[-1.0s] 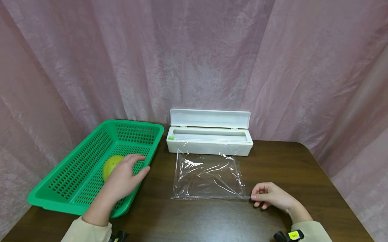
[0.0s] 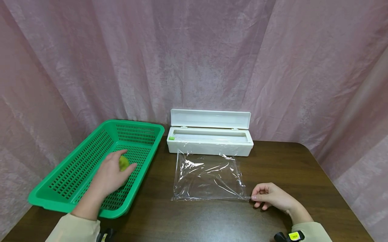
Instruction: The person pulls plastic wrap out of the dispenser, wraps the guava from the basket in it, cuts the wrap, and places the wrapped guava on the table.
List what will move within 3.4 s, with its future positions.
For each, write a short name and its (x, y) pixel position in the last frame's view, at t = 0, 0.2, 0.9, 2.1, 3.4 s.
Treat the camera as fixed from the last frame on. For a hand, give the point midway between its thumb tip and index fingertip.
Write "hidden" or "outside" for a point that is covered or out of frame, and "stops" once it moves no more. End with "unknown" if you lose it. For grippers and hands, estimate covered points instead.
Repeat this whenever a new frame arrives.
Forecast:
green guava: (118, 169) (118, 169) (119, 170) (120, 171) (123, 162)
left hand: (131, 156) (129, 156) (122, 158) (118, 163) (122, 157)

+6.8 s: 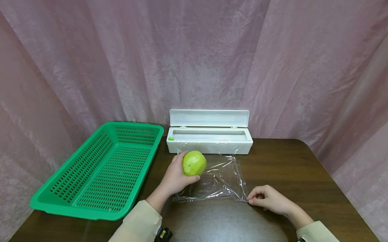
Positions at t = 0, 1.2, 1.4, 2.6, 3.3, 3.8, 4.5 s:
green guava: (194, 164) (208, 164) (211, 166) (211, 172) stops
left hand: (191, 163) (205, 164) (207, 165) (205, 167) (196, 173) (184, 180) (177, 200)

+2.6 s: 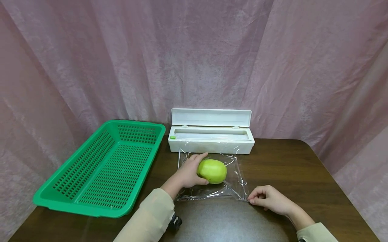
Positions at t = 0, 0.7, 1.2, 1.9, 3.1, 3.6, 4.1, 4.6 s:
clear plastic wrap sheet: (212, 178) (212, 178) (212, 178) (212, 177) (209, 170) (208, 168) stops
left hand: (206, 167) (197, 172) (185, 179) (178, 199) (177, 181) (178, 178) (187, 171) (209, 177)
right hand: (247, 201) (247, 200) (247, 201) (249, 199) (213, 178) (207, 171) (206, 166) (206, 162)

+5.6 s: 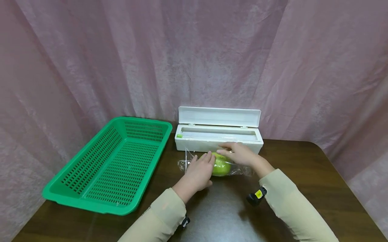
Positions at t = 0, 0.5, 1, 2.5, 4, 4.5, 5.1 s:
green guava: (217, 165) (216, 162) (216, 159) (224, 177) (223, 186) (223, 181) (225, 180)
left hand: (212, 168) (212, 163) (211, 160) (218, 177) (220, 186) (220, 177) (218, 179)
right hand: (215, 149) (217, 166) (214, 161) (220, 178) (220, 187) (220, 182) (221, 178)

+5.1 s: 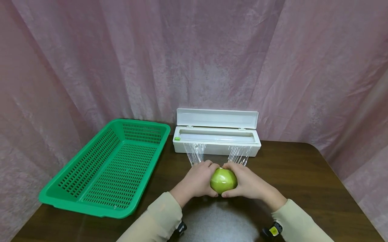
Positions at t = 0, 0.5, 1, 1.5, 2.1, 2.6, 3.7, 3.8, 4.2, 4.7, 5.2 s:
green guava: (223, 181) (222, 176) (222, 172) (221, 166) (221, 166) (220, 171) (221, 185) (221, 185) (221, 183) (220, 179) (219, 176)
clear plastic wrap sheet: (219, 159) (218, 156) (218, 154) (218, 150) (218, 150) (217, 153) (219, 161) (219, 161) (218, 159) stops
left hand: (216, 180) (217, 175) (218, 172) (216, 165) (214, 166) (215, 170) (215, 183) (215, 183) (215, 181) (214, 177) (212, 174)
right hand: (219, 180) (220, 176) (219, 170) (221, 167) (222, 167) (222, 169) (223, 179) (224, 179) (222, 176) (222, 172) (221, 170)

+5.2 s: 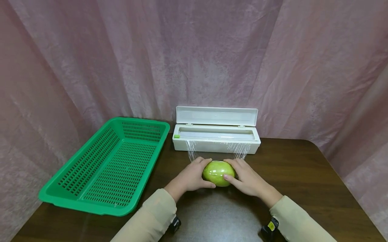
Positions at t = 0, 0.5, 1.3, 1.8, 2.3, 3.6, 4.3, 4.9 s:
left hand: (212, 171) (211, 169) (203, 156) (192, 145) (185, 136) (181, 136) stops
right hand: (221, 168) (220, 164) (212, 155) (205, 149) (199, 145) (183, 137) (177, 137) (177, 137)

